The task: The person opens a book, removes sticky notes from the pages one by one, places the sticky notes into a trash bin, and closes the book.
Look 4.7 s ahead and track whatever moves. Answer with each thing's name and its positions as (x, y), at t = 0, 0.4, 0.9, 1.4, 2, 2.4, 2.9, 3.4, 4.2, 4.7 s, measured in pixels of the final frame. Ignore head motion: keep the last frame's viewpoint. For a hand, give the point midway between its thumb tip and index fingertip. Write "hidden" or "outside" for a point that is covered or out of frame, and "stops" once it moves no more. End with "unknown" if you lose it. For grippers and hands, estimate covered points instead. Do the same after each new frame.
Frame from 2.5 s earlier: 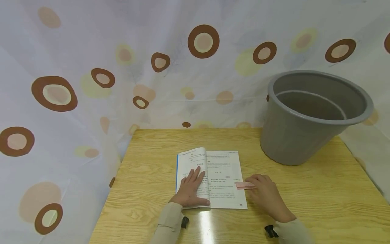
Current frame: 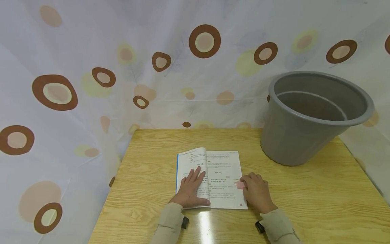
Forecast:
pink sticky note: (242, 185) (245, 181) (277, 139) (307, 101) (319, 98) (315, 104) hidden hidden hidden hidden
right hand: (245, 182) (247, 178) (283, 139) (315, 99) (327, 96) (323, 103) (323, 102) (329, 99) (288, 140) (288, 153)

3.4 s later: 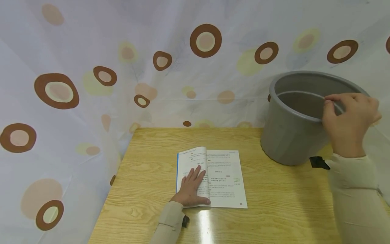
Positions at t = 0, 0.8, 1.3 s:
right hand: (330, 99) (288, 140) (288, 153)

